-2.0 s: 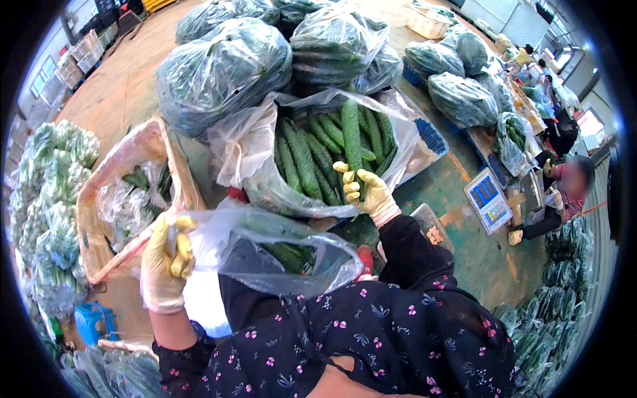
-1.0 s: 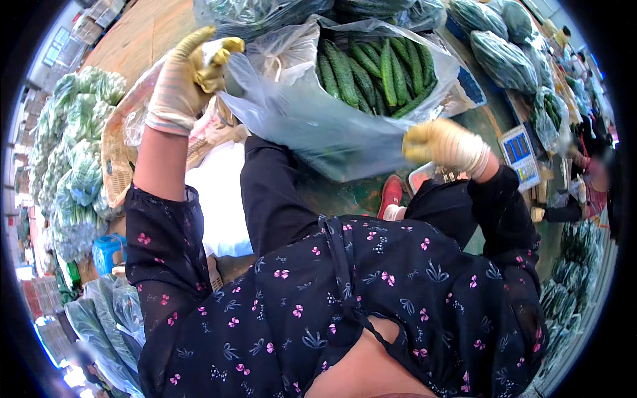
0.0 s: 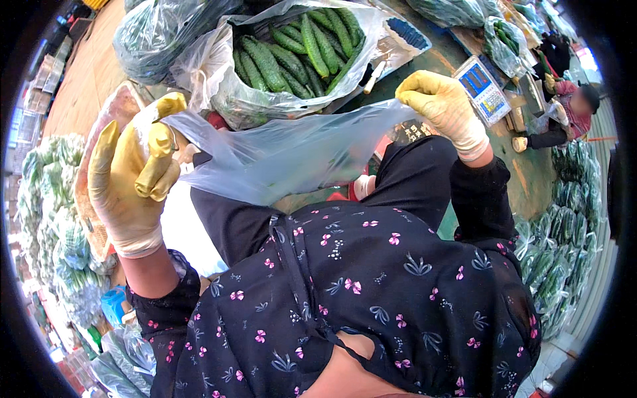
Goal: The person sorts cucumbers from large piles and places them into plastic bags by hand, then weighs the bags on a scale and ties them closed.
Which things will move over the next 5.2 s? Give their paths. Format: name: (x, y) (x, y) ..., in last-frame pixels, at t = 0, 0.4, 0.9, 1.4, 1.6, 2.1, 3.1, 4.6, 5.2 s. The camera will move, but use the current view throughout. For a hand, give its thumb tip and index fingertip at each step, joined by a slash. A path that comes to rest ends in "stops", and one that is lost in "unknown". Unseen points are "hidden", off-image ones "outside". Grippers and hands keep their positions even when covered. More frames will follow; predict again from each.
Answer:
small clear plastic bag: (294, 154) (291, 145) (430, 118) (451, 141) (443, 146) (449, 135) (365, 103) stops
bumpy green cucumber: hidden hidden hidden hidden hidden hidden (340, 85) (278, 81) (280, 78)
left hand: (103, 128)/(166, 100) (59, 114)/(131, 63) outside (455, 85)/(452, 96) (437, 112)/(433, 109) (448, 87)/(442, 86) (316, 83)/(310, 70) (295, 71)/(304, 69) (294, 71)/(302, 69)
right hand: (404, 97)/(401, 97) (426, 62)/(425, 61) (530, 109)/(526, 111) (502, 164)/(503, 164) (480, 180)/(485, 176) (483, 163)/(494, 150) (348, 68)/(347, 65) (364, 19)/(364, 12) (345, 37)/(354, 32)

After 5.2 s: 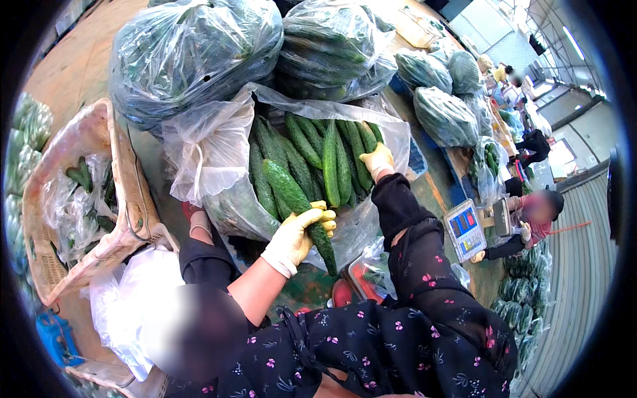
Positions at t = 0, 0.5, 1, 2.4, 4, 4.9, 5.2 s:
bumpy green cucumber: (298, 209) (285, 204) (288, 209) (284, 212) (281, 210) (280, 207) (278, 205)
yellow-patched cucumber: (368, 141) (305, 193) (312, 204) (306, 206) (300, 206) (311, 200) (311, 203)
long dark green cucumber: hidden hidden (353, 158) (355, 160) (318, 176) (302, 207) (303, 209)
left hand: (319, 210)/(324, 204) (304, 201)/(304, 183) (314, 215)/(322, 196) (303, 207)/(315, 198) (295, 196)/(306, 194) (297, 202)/(318, 193) (297, 205)/(318, 195)
right hand: (362, 155)/(371, 150) (323, 218)/(323, 199) (365, 162)/(373, 157) (358, 164)/(369, 159) (327, 202)/(323, 196) (367, 169)/(375, 169) (359, 167)/(371, 165)

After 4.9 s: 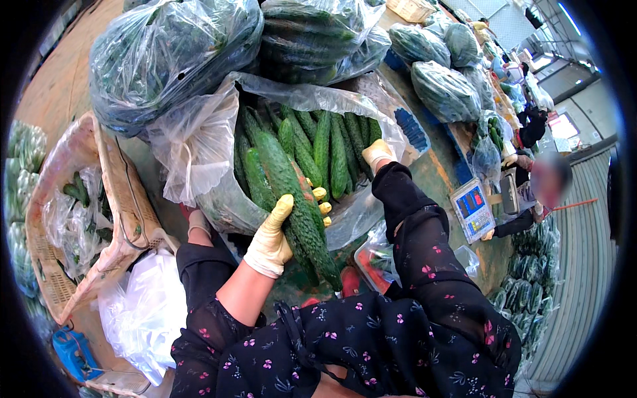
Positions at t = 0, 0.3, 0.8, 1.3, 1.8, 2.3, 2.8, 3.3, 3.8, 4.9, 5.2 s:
bumpy green cucumber: (271, 204) (269, 202) (271, 206) (281, 215) hidden hidden hidden hidden hidden hidden hidden
yellow-patched cucumber: (306, 191) (305, 194) (304, 194) (312, 207) hidden hidden hidden hidden hidden hidden hidden
long dark green cucumber: (295, 202) (294, 203) (296, 206) (301, 225) (286, 244) (300, 272) (436, 294) (514, 303) (499, 316) (518, 319) (517, 304)
pair of green cucumbers: (368, 132) (367, 136) (357, 137) (352, 173) (329, 206) (341, 227) (416, 253) (479, 275) (476, 288) (484, 306) (481, 286)
left hand: (287, 198)/(311, 184) (288, 202)/(312, 187) (286, 199)/(310, 188) (285, 200)/(320, 192) (290, 224)/(316, 198) (329, 263)/(333, 228) (419, 272)/(412, 223) (493, 287)/(490, 255) (475, 297)/(476, 271) (392, 256)/(386, 255) (402, 272)/(391, 236)
right hand: (365, 150)/(374, 150) (357, 149)/(369, 146) (350, 158)/(365, 144) (360, 225)/(349, 211) (359, 265)/(368, 233) (323, 272)/(343, 212) (429, 271)/(397, 238) (497, 280)/(477, 247) (487, 291)/(475, 268) (494, 311)/(470, 280) (493, 289)/(471, 263)

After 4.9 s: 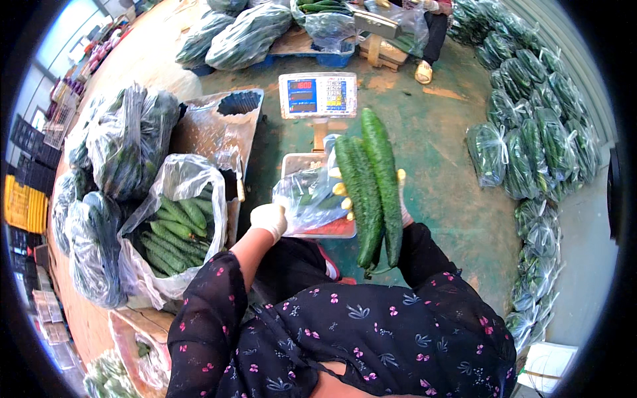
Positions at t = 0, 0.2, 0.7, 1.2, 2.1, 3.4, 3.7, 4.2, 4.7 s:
small clear plastic bag: (311, 197) (299, 200) (297, 208) (322, 191) (329, 200) (319, 201) (329, 198) (317, 203) (326, 195)
long dark green cucumber: (360, 197) (320, 165) (224, 190) (175, 223) (281, 205) (273, 198) stops
pair of green cucumbers: (384, 181) (352, 168) (333, 160) (322, 207) (342, 186) (325, 188) (332, 190) (314, 192) (325, 183)
left hand: (280, 217)/(278, 219) (294, 222)/(264, 204) (261, 196)/(261, 203) (236, 160)/(257, 153) (252, 213)/(278, 191) (234, 191)/(262, 188) (248, 208)/(275, 205) (243, 202)/(268, 195) (244, 198)/(265, 183)
right hand: (413, 169)/(344, 171) (378, 151)/(319, 159) (353, 139)/(299, 160) (338, 186)/(296, 207) (348, 204)/(343, 205) (337, 195)/(338, 190) (290, 203)/(286, 196) (337, 193)/(335, 182) (352, 192)/(355, 181)

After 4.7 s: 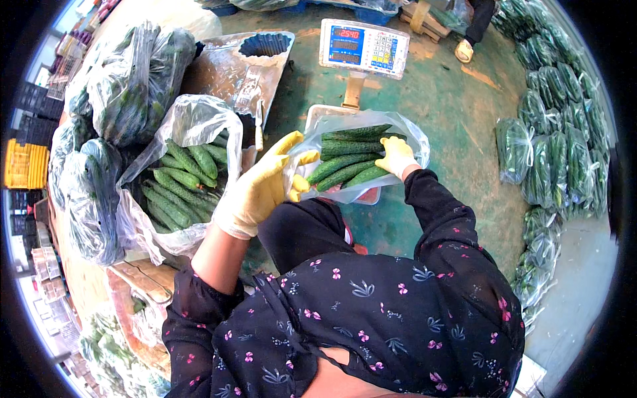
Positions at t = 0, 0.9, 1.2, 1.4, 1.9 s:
pair of green cucumbers: (353, 142) (352, 146) (354, 145) (349, 145) (339, 146)
left hand: (277, 155)/(300, 137) (277, 155)/(304, 136) (279, 148)/(304, 128) (286, 150)/(313, 126) (279, 156)/(303, 128)
right hand: (382, 157)/(385, 145) (379, 156)/(386, 137) (391, 150)/(385, 146) (377, 155)/(370, 143) (351, 147)/(351, 130)

